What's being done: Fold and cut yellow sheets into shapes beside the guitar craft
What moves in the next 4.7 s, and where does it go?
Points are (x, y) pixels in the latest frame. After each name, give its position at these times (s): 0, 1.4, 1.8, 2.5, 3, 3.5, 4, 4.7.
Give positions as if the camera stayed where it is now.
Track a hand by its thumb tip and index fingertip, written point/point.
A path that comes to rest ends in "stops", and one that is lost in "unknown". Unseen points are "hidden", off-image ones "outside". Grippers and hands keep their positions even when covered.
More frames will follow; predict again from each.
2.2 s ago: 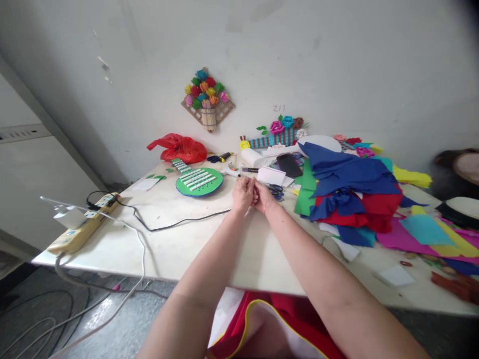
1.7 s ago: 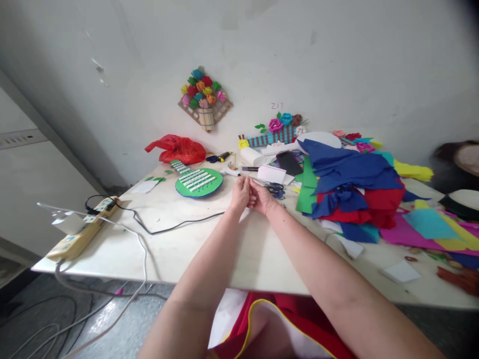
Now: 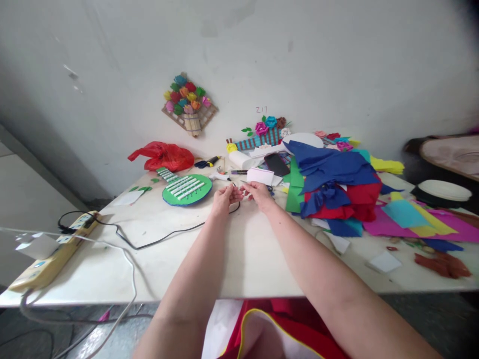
left hand: (234, 183)/(237, 189) (235, 183)/(238, 189) (223, 180)/(225, 182) (220, 177)/(222, 186) (220, 183)/(219, 186) (240, 187)/(237, 192) (242, 195)/(242, 198) (239, 187)/(238, 191)

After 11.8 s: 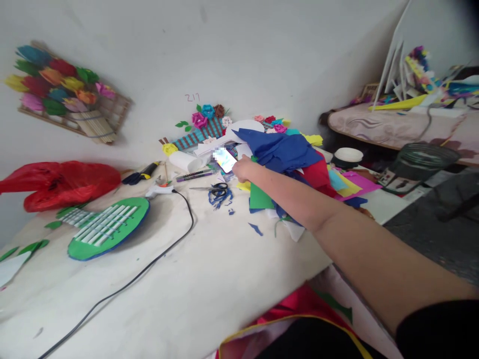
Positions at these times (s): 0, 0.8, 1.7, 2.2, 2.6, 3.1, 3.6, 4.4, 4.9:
folded yellow sheet: (244, 185) (244, 185) (244, 185) (242, 182) (241, 180) (240, 178) (234, 180) (224, 182) (223, 190)
right hand: (237, 177)/(234, 174) (244, 180)/(243, 177) (241, 174)/(241, 173) (243, 174)/(242, 176) (244, 187)/(242, 179) (246, 181)/(246, 181) (245, 186)/(242, 179) (246, 181)/(245, 176) (237, 177)/(231, 173)

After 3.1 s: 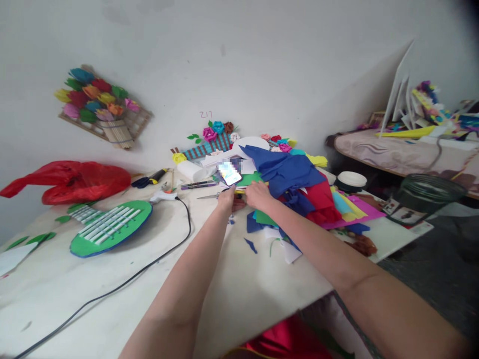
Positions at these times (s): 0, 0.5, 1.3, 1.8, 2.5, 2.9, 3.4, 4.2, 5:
folded yellow sheet: (239, 192) (234, 193) (225, 195) (223, 202) (230, 203) (237, 200) (233, 202) (222, 212) (222, 212)
right hand: (248, 196)/(248, 196) (246, 200)/(244, 193) (248, 195)/(247, 190) (238, 190)/(234, 186) (241, 196)/(235, 193) (244, 194)/(243, 195) (235, 186)/(235, 178) (231, 188)/(232, 181) (230, 182)/(229, 177)

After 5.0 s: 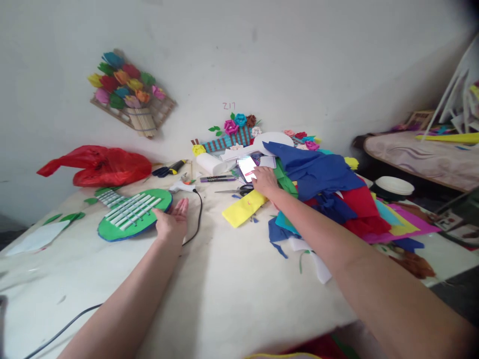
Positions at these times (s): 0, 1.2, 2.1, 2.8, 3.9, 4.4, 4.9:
green paper guitar craft: (133, 211) (133, 211) (133, 211) (128, 211) (150, 209) (176, 197) (189, 182)
white hot glue gun: (182, 186) (186, 177) (73, 193) (15, 256) hidden (21, 264) (21, 264)
left hand: (152, 210)/(171, 201) (187, 193)/(189, 198) (115, 203)/(124, 210) (60, 249)/(60, 246) unknown
right hand: (253, 178)/(251, 172) (190, 183)/(196, 181) (148, 210)/(153, 200) (146, 207)/(147, 215) (164, 203)/(166, 204) (195, 192)/(196, 191) (202, 185)/(202, 185)

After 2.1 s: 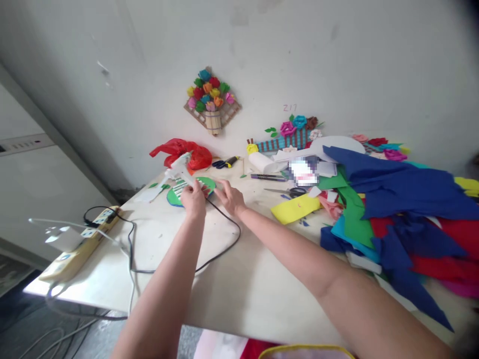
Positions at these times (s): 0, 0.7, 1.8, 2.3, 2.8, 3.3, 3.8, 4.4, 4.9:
green paper guitar craft: (189, 189) (191, 190) (206, 192) (226, 187) (238, 175) (234, 177) (235, 176) (237, 176) (240, 176)
white hot glue gun: (180, 167) (145, 200) hidden (151, 204) stops
left hand: (196, 180)/(200, 186) (160, 203)/(160, 202) unknown
right hand: (215, 189)/(218, 183) (211, 188)/(210, 195) (224, 188)/(225, 189) (250, 183)/(250, 182) (254, 179)/(254, 179) (250, 185)/(248, 186) (255, 187)/(250, 189) (258, 183)/(256, 189) (304, 177)/(301, 169)

